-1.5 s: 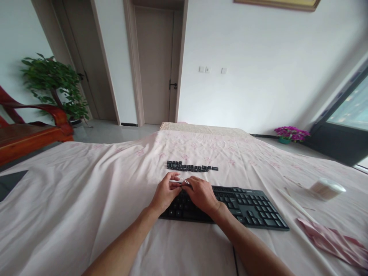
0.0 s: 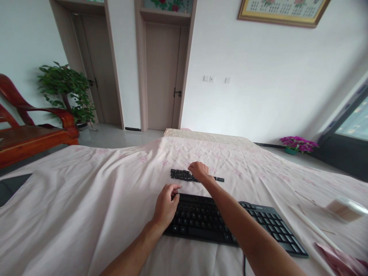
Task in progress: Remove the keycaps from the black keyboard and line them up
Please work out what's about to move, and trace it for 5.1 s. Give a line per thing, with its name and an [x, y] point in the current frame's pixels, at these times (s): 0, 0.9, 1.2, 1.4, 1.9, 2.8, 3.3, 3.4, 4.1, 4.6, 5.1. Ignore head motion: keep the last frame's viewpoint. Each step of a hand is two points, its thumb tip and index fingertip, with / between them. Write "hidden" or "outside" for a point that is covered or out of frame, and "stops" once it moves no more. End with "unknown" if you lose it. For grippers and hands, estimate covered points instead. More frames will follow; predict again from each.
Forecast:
wire keycap puller: [196, 171] [203, 189] [204, 190] [204, 190] [205, 193] [205, 213] hidden hidden hidden [201, 211] [201, 205]
left hand: [176, 195]/[181, 187] [187, 205]/[194, 199] [190, 208]/[196, 206] [192, 208]/[196, 208] [194, 208]/[196, 212] [200, 207]/[197, 216] [195, 209]/[197, 205] [195, 208]/[196, 206] stops
right hand: [190, 167]/[190, 170] [204, 188]/[198, 198] [200, 193]/[197, 205] [200, 193]/[197, 206] [200, 196]/[196, 207] [206, 204]/[200, 213] [207, 201]/[199, 206] [207, 201]/[199, 206] [204, 201]/[198, 207] [203, 201]/[198, 207] [207, 200]/[199, 205]

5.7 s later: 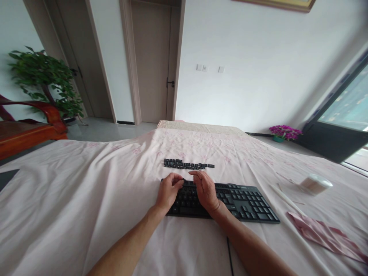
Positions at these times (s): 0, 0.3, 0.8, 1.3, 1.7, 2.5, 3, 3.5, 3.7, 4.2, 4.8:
left hand: [183, 181]/[182, 180] [184, 179]/[183, 178] [183, 177]/[184, 177] [184, 180]/[182, 175] [184, 179]/[182, 175] [185, 180]/[182, 176] [185, 181]/[181, 175] [187, 183]/[183, 173] stops
right hand: [196, 176]/[189, 174] [189, 180]/[185, 177] [188, 181]/[183, 176] [187, 182]/[184, 179] [188, 183]/[185, 181] [188, 183]/[186, 182] [189, 184]/[187, 183] [189, 181]/[185, 180] stops

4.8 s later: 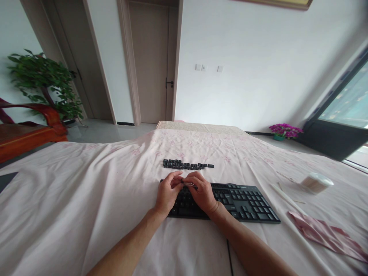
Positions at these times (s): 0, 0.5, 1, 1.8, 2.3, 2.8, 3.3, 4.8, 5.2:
wire keycap puller: [191, 184] [191, 184] [191, 183] [192, 182] [192, 182] [191, 185] [192, 182] [195, 155] [196, 157]
black keycap: [182, 181] [182, 180] [182, 181] [183, 180] [183, 181] [184, 182] [184, 180] [188, 159] [184, 160]
left hand: [183, 184]/[182, 173] [184, 184]/[183, 174] [184, 185]/[183, 174] [183, 184]/[184, 174] [184, 184]/[183, 173] [184, 181]/[181, 173] [183, 180]/[184, 175] [185, 189]/[190, 187] [184, 190]/[190, 188]
right hand: [188, 183]/[183, 181] [187, 183]/[184, 181] [188, 183]/[184, 182] [187, 182]/[185, 182] [188, 182]/[185, 182] [189, 183]/[181, 178] [187, 182]/[183, 178] [191, 159]/[189, 159] [187, 159]/[186, 159]

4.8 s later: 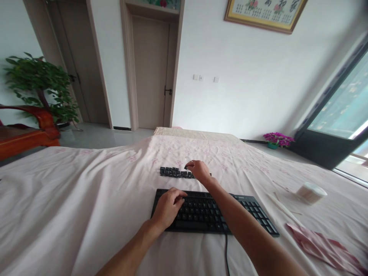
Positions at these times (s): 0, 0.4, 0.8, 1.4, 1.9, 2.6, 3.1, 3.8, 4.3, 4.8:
wire keycap puller: [193, 163] [194, 165] [196, 168] [199, 172] [202, 188] [194, 188] [198, 204] [194, 184] [194, 177] [192, 162]
thin white cotton swab: hidden hidden hidden [181, 198] [183, 191] hidden hidden [182, 190] [178, 186] hidden
black keycap: hidden hidden hidden hidden hidden hidden hidden [192, 187] [188, 184] [186, 167]
left hand: [182, 200]/[187, 197] [181, 200]/[188, 198] [182, 200]/[188, 198] [182, 199]/[188, 198] [184, 196]/[189, 193] [188, 202]/[187, 206] [193, 204]/[190, 206] [187, 196]/[187, 186] [183, 187]/[183, 181] [178, 186]/[182, 184]
right hand: [189, 167]/[187, 167] [184, 167]/[183, 167] [183, 168]/[181, 168] [194, 167]/[191, 173] [201, 184]/[194, 190] [191, 192]/[188, 202] [200, 196]/[195, 204] [195, 186]/[190, 185] [191, 182]/[190, 183] [189, 166]/[188, 166]

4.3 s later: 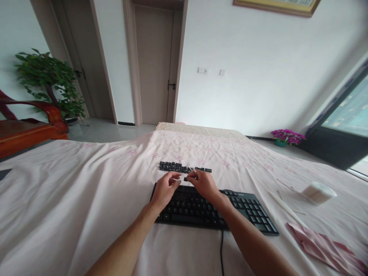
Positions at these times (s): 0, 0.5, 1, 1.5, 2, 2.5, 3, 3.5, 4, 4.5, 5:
wire keycap puller: [193, 172] [191, 157] [191, 155] [190, 152] [199, 172] [196, 182] [195, 184] [194, 187] [193, 190] [190, 187] [193, 169]
thin white cotton swab: [176, 180] hidden hidden hidden hidden hidden hidden hidden [189, 188] [181, 184] hidden
black keycap: [186, 179] [185, 162] [184, 165] stops
black keycap: hidden hidden hidden hidden hidden hidden hidden hidden [192, 191] [189, 188] [191, 172]
left hand: [180, 181]/[181, 176] [176, 181]/[179, 179] [176, 181]/[179, 179] [176, 181]/[180, 179] [181, 188]/[186, 188] [185, 191]/[187, 195] [193, 199]/[188, 202] [195, 195]/[192, 203] [189, 192]/[191, 186] [187, 186]/[186, 177] [184, 184]/[187, 180]
right hand: [189, 178]/[188, 179] [188, 162]/[187, 162] [187, 164]/[186, 163] [187, 154]/[186, 162] [193, 174]/[188, 182] [190, 185]/[188, 197] [192, 191]/[190, 201] [200, 191]/[195, 202] [199, 186]/[191, 186] [189, 188]/[188, 188] [192, 171]/[193, 174]

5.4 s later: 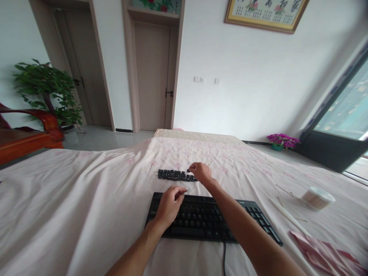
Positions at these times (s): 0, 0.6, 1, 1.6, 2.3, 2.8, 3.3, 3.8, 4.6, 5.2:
wire keycap puller: [194, 166] [192, 165] [190, 164] [205, 186] [204, 195] [206, 197] [207, 198] hidden hidden hidden
left hand: [182, 195]/[188, 191] [182, 195]/[188, 192] [182, 196]/[188, 193] [183, 199]/[189, 196] [189, 205]/[193, 206] [191, 207]/[193, 210] [198, 210]/[196, 213] [199, 206]/[194, 213] [199, 206]/[195, 212] [199, 206]/[194, 215]
right hand: [191, 169]/[191, 170] [189, 171]/[189, 172] [189, 164]/[189, 169] [200, 183]/[196, 190] [196, 194]/[195, 207] [196, 197]/[196, 211] [197, 197]/[197, 211] [198, 201]/[198, 214] [198, 203]/[198, 215] [198, 205]/[199, 216]

